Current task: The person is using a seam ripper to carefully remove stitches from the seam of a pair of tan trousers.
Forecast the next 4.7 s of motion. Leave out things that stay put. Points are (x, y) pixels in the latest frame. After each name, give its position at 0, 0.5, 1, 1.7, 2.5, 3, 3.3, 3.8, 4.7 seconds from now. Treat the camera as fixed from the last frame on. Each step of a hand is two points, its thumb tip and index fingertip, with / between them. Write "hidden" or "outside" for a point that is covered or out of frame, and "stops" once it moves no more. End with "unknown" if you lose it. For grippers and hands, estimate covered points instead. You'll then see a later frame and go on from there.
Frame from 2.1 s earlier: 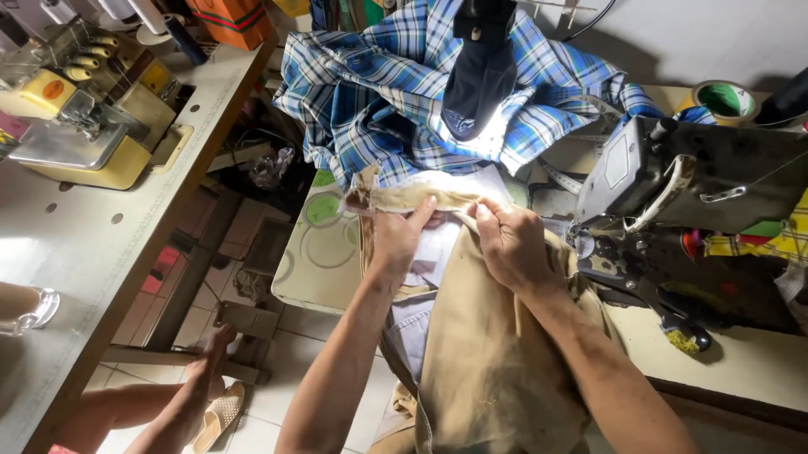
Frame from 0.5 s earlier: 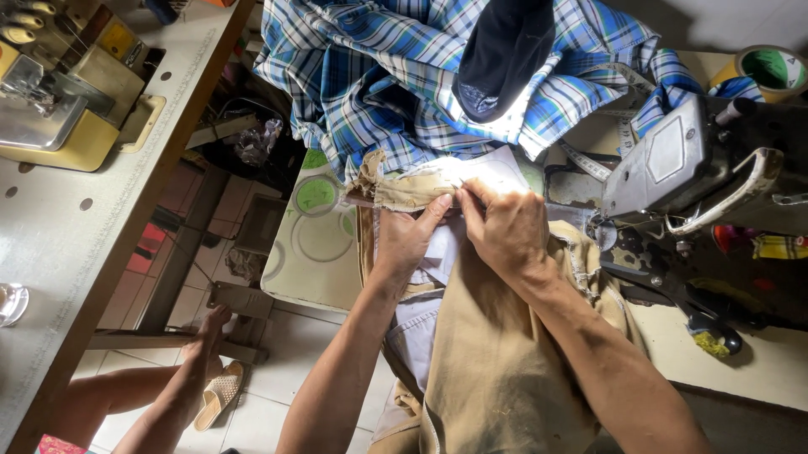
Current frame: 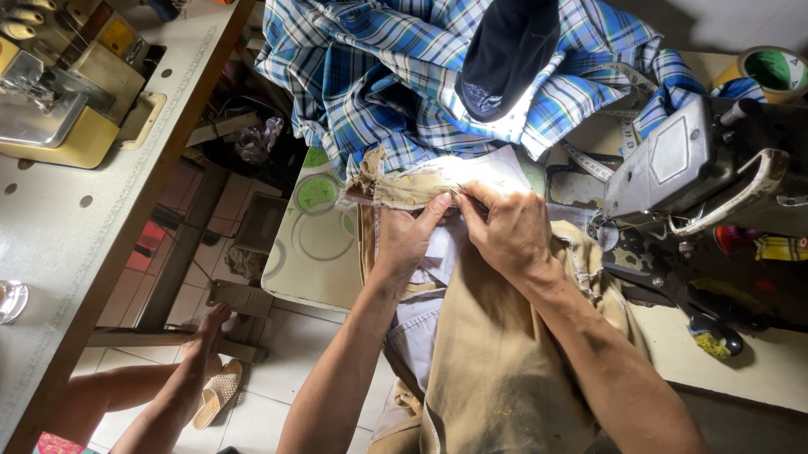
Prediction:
small thread snips (seam ripper) with black loop handle: hidden hidden hidden hidden hidden (495, 208) (509, 204) (507, 213) (504, 226)
left hand: (453, 188)/(439, 171) (457, 190)/(441, 173) (455, 193)/(444, 180) (468, 206)/(448, 180) (468, 199)/(439, 167) (467, 202)/(445, 176) (460, 194)/(452, 182) (468, 200)/(448, 174) (453, 174)/(439, 182)
right hand: (464, 192)/(462, 198) (469, 191)/(465, 197) (466, 195)/(463, 204) (464, 191)/(461, 195) (458, 201)/(459, 198) (471, 199)/(471, 201) (479, 178)/(479, 189) (469, 201)/(473, 207) (483, 205)/(486, 207)

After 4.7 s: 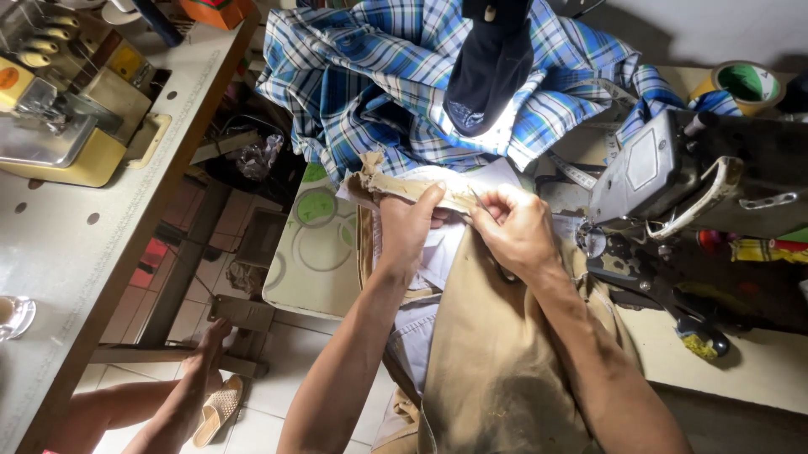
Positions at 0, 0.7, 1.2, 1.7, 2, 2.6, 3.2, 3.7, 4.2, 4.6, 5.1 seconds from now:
left hand: (445, 183)/(433, 191) (451, 189)/(445, 185) (452, 190)/(445, 185) (453, 189)/(449, 188) stops
right hand: (475, 212)/(478, 215) (478, 207)/(473, 216) (472, 208)/(469, 216) (473, 212)/(471, 219) (473, 211)/(471, 218) (475, 206)/(473, 217) (472, 209)/(470, 219) (473, 209)/(469, 218) (473, 198)/(466, 209) (464, 207)/(459, 217) (472, 192)/(468, 210)

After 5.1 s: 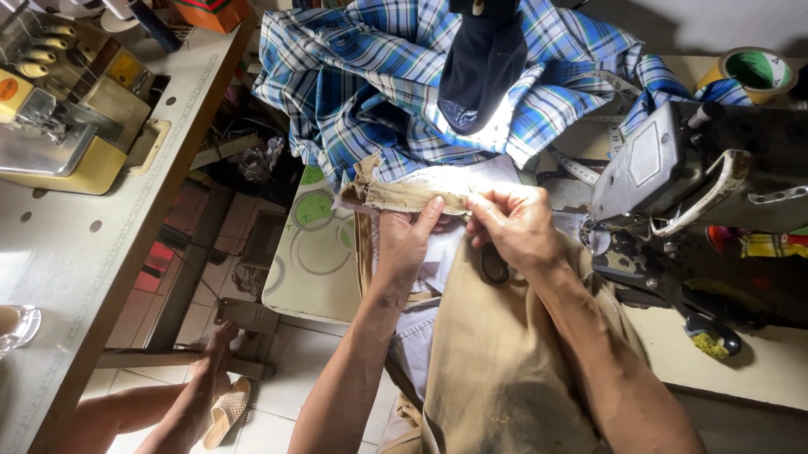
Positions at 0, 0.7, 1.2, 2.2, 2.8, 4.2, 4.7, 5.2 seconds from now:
small thread snips (seam ripper) with black loop handle: (486, 246) (490, 248) (475, 248) (481, 222) (475, 222) (468, 232) (480, 208) (482, 210)
right hand: (467, 196)/(463, 215) (464, 198)/(459, 228) (454, 210)/(452, 224) (465, 207)/(460, 212) (459, 210)/(455, 210) (454, 191)/(449, 205) (453, 202)/(452, 209) (460, 201)/(461, 209)

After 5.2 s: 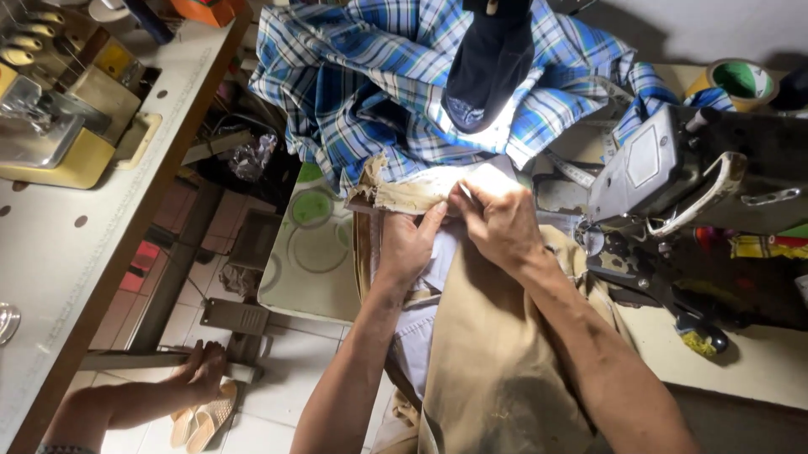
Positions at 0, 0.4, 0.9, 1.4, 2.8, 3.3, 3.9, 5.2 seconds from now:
small thread snips (seam ripper) with black loop handle: (478, 204) (474, 199) (478, 203) (483, 206) hidden hidden hidden (519, 209)
left hand: (448, 197)/(449, 191) (444, 194)/(446, 185) (444, 196)/(447, 185) (447, 195)/(450, 198) (415, 221)/(425, 203) (452, 189)/(450, 209) (445, 179)/(443, 196) (453, 182)/(444, 190)
right hand: (458, 196)/(458, 203) (448, 199)/(450, 192) (450, 193)/(450, 193) (461, 190)/(462, 197) (471, 214)/(483, 203) (497, 187)/(495, 183) (477, 195)/(478, 201) (461, 198)/(467, 200)

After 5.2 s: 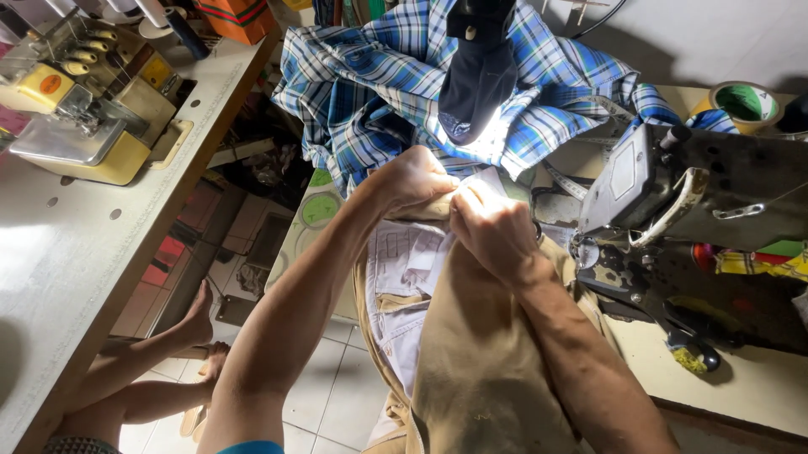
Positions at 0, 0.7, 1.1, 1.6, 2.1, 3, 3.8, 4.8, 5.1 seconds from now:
tan trousers: (467, 322) (465, 320) (467, 317) (427, 344) (442, 337) (462, 310) (454, 305) stops
small thread snips (seam ripper) with black loop handle: (508, 217) (520, 237) (528, 249) (553, 300) (536, 278) hidden hidden (497, 221) (498, 234)
left hand: (450, 190)/(442, 197) (445, 179)/(439, 186) (464, 185)/(462, 189) (356, 198)/(354, 194) (441, 210)/(438, 212) (496, 183)/(489, 189) (453, 187)/(471, 177) stops
right hand: (454, 204)/(459, 207) (448, 204)/(450, 214) (479, 183)/(485, 181) (483, 233)/(472, 236) (482, 213)/(479, 219) (504, 182)/(501, 211) (488, 206)/(489, 218) (488, 213)/(490, 218) (486, 211)/(483, 219)

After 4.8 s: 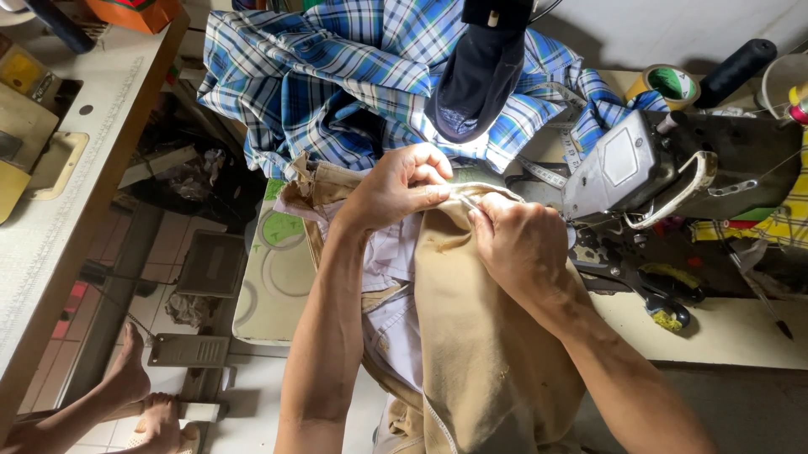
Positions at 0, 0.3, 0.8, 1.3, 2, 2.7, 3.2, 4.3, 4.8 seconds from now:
tan trousers: (462, 315) (460, 312) (460, 312) (461, 312) (461, 310) (472, 341) stops
small thread snips (seam ripper) with black loop handle: (489, 219) (495, 233) (488, 246) (473, 241) hidden hidden (530, 247) (551, 256) (503, 234)
left hand: (446, 196)/(452, 180) (446, 194)/(452, 174) (447, 192)/(442, 172) (442, 188)/(437, 169) (400, 190)/(392, 181) (464, 217)/(468, 221) (466, 221)/(471, 229) (458, 215)/(466, 229) (460, 215)/(456, 222)
right hand: (479, 213)/(479, 217) (479, 210)/(476, 219) (462, 216)/(463, 227) (449, 223)/(445, 238) (493, 191)/(494, 189) (480, 228)/(486, 216) (490, 211)/(483, 214) (520, 248)/(539, 272) (485, 228)/(489, 239)

